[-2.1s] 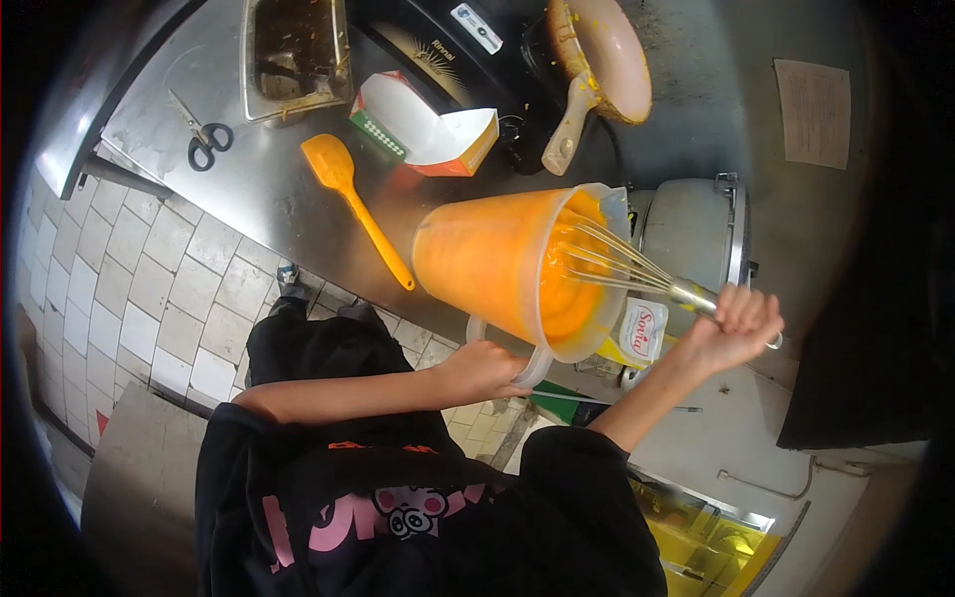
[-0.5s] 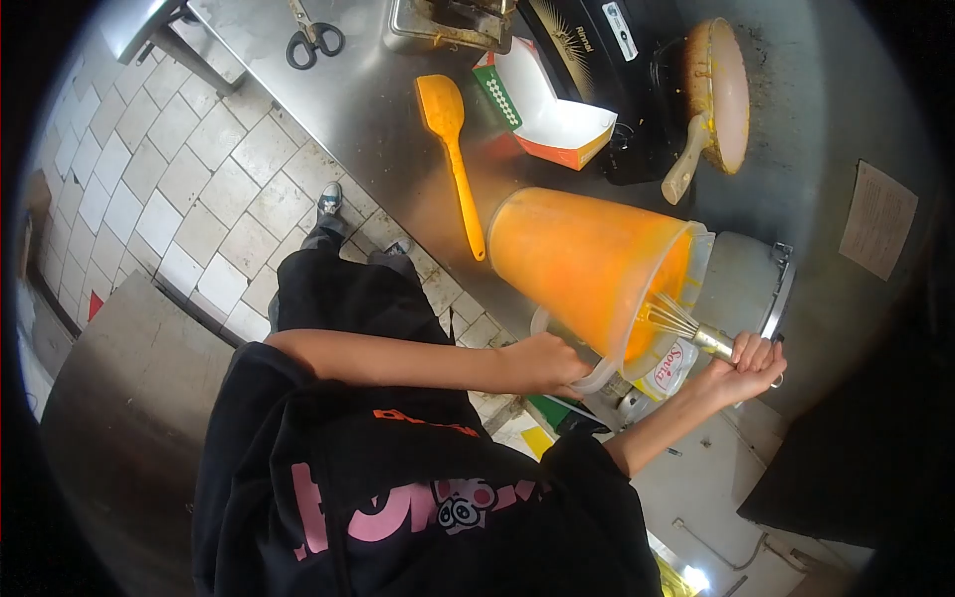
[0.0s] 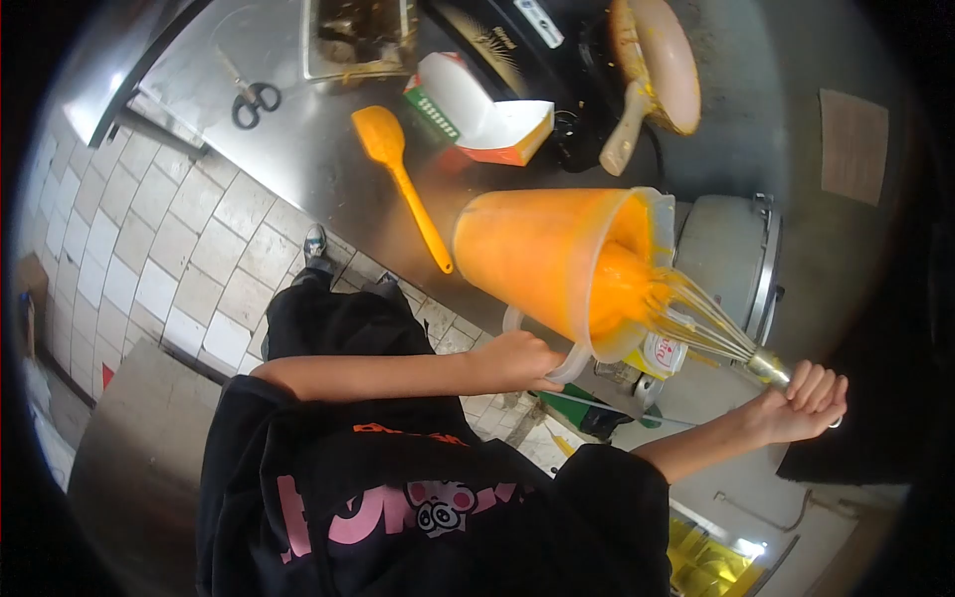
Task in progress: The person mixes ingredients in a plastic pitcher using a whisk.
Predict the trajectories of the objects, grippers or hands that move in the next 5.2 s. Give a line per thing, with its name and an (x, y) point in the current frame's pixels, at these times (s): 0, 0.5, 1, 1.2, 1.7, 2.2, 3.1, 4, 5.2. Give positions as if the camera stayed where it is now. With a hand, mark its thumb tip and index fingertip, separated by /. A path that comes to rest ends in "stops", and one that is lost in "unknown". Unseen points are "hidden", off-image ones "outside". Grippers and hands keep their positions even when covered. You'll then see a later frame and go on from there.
metal wire whisk: (739, 349) (786, 370) (695, 271) (679, 308) (679, 313) (659, 283) (639, 273) (658, 296) (772, 359)
right hand: (841, 382)/(819, 405) (861, 437)/(833, 460) (797, 305)/(775, 324) (792, 330)/(766, 355) (768, 317)/(750, 345) (771, 281)/(755, 317) (719, 242)/(706, 264) (736, 267)/(721, 305) (859, 430)/(831, 455)

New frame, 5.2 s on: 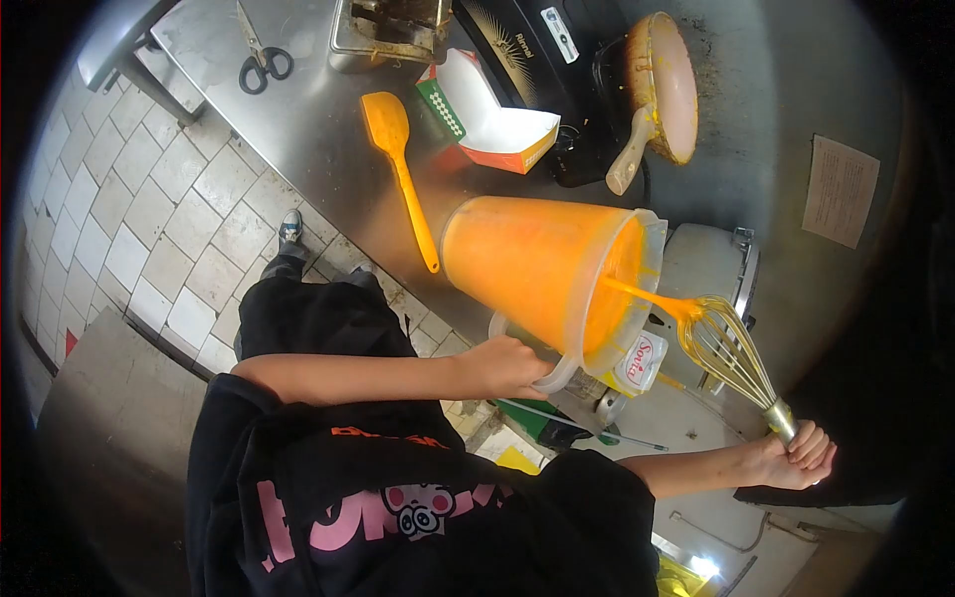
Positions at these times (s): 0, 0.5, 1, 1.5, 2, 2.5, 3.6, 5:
metal wire whisk: (751, 381) (635, 321) (621, 302) (644, 301) (641, 286) (628, 277) stops
right hand: (832, 448)/(805, 470) (727, 332)/(702, 355) (706, 286)/(692, 311) (713, 274)/(700, 297) (714, 262)/(704, 288) (699, 246)/(688, 277) (712, 248)/(703, 280) (710, 253)/(699, 286)

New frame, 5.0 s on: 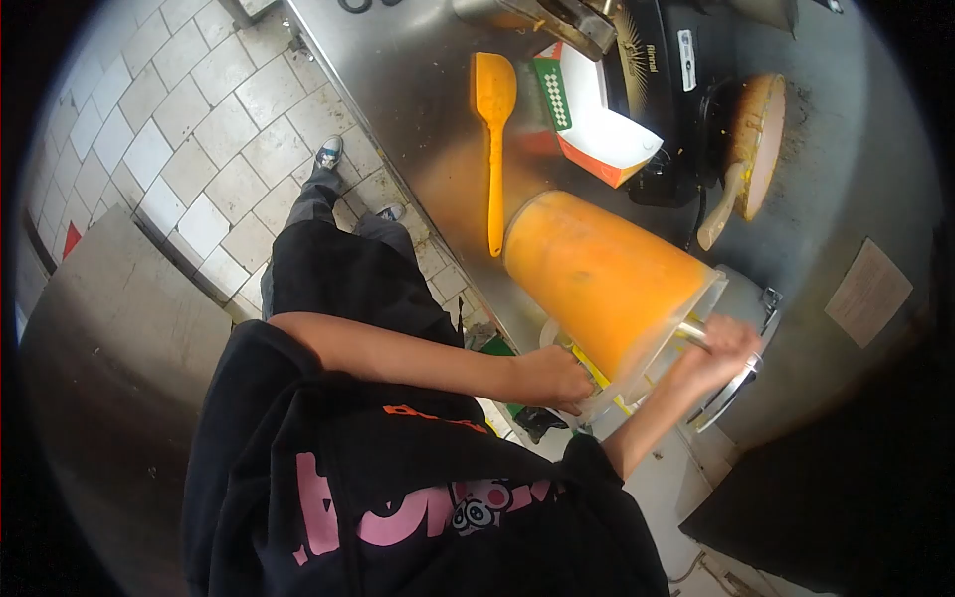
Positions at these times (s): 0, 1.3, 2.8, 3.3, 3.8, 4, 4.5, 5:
metal wire whisk: (695, 334) (682, 344) (695, 339) (690, 331) (693, 340) (694, 337) (722, 399) (763, 457)
right hand: (764, 338)/(746, 363) (752, 351)/(734, 371) (765, 344)/(748, 367) (757, 332)/(741, 353) (751, 326)/(736, 357) (763, 340)/(746, 365) (797, 434)/(778, 447) (798, 536)/(773, 544)

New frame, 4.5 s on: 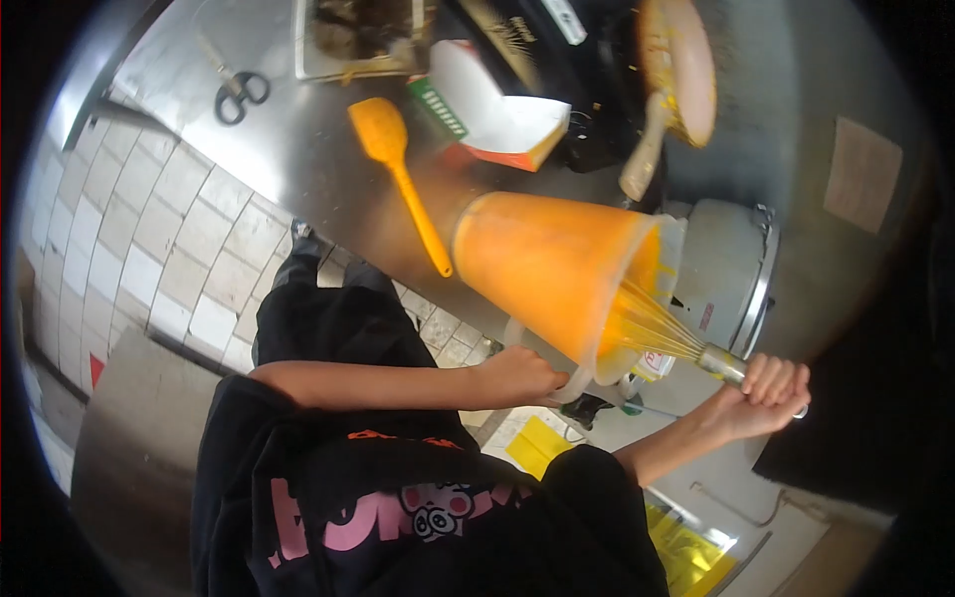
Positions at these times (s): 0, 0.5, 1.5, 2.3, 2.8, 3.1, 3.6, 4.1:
metal wire whisk: (701, 354) (781, 399) (675, 343) (659, 312) (656, 364) (652, 372) stops
paper food tray: (489, 113) (489, 113) (489, 113) (489, 113) (475, 101) (463, 126) outside hidden
left hand: (551, 408)/(544, 385) (553, 407)/(545, 384) (551, 404)/(542, 382) (553, 403)/(550, 383) (594, 160)/(615, 128) (541, 180)/(575, 122) (438, 501)/(655, 525) unknown
right hand: (804, 369)/(783, 390) (841, 478)/(815, 492) (760, 343)/(733, 376) (759, 308)/(733, 344) (741, 388)/(708, 414) (727, 395)/(697, 417) (723, 380)/(698, 401) (727, 387)/(698, 410)

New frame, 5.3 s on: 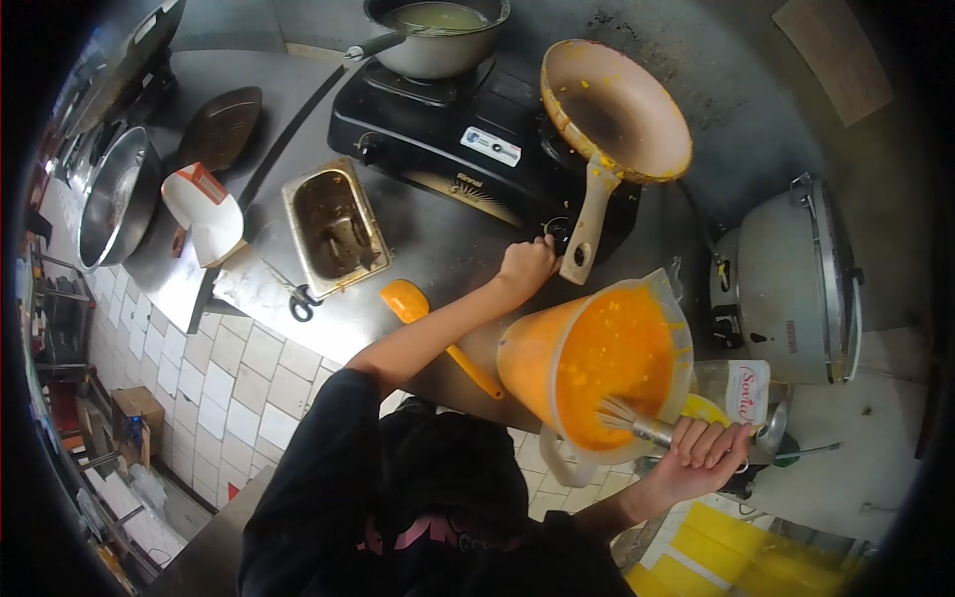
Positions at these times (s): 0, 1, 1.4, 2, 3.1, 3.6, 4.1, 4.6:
metal wire whisk: (649, 428) (644, 434) (649, 426) (645, 401) (625, 419) (690, 395) (612, 403) (607, 395)
left hand: (550, 256)/(539, 248) (565, 236)/(562, 263) (555, 242)/(556, 262) (543, 460)/(534, 447) (583, 500)/(558, 479) (580, 500)/(562, 479) (581, 497)/(572, 474) (577, 500)/(568, 474)
right hand: (751, 428)/(716, 462) (738, 430)/(702, 471) (712, 413)/(689, 460) (757, 385)/(729, 425) (724, 389)/(700, 435) (814, 429)/(780, 472) (686, 366)/(665, 412) (685, 347)/(668, 395)

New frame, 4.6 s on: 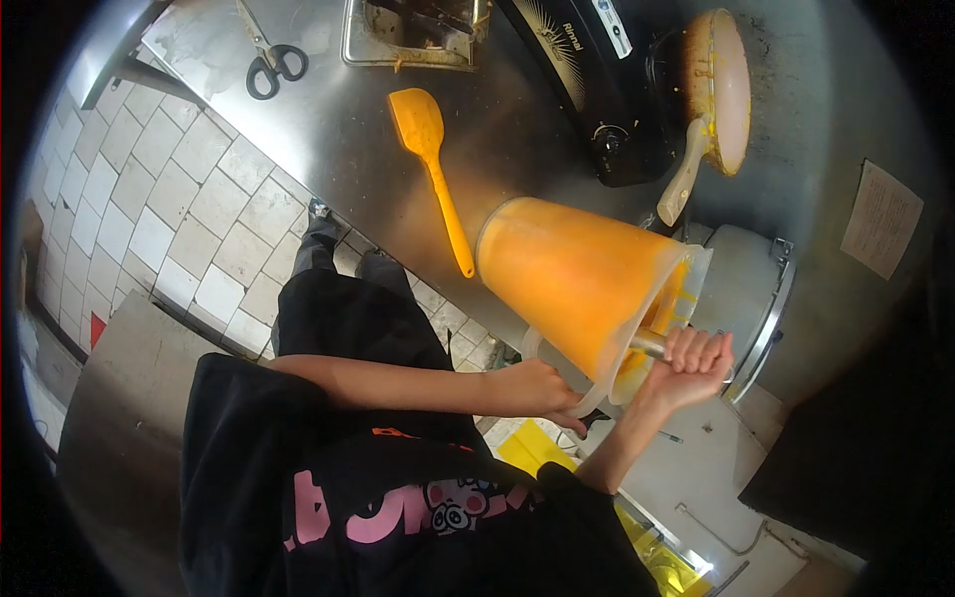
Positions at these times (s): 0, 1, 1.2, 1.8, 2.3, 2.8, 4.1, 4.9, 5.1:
metal wire whisk: (654, 345) (674, 351) (670, 346) (740, 414) (764, 409) (692, 303) (683, 357) stops
right hand: (744, 344)/(719, 374) (750, 339)/(727, 373) (754, 339)/(728, 372) (815, 489)/(776, 506) (817, 502)/(782, 512) (771, 323)/(743, 344) (776, 355)/(750, 388) (768, 349)/(745, 385) (764, 343)/(740, 378)

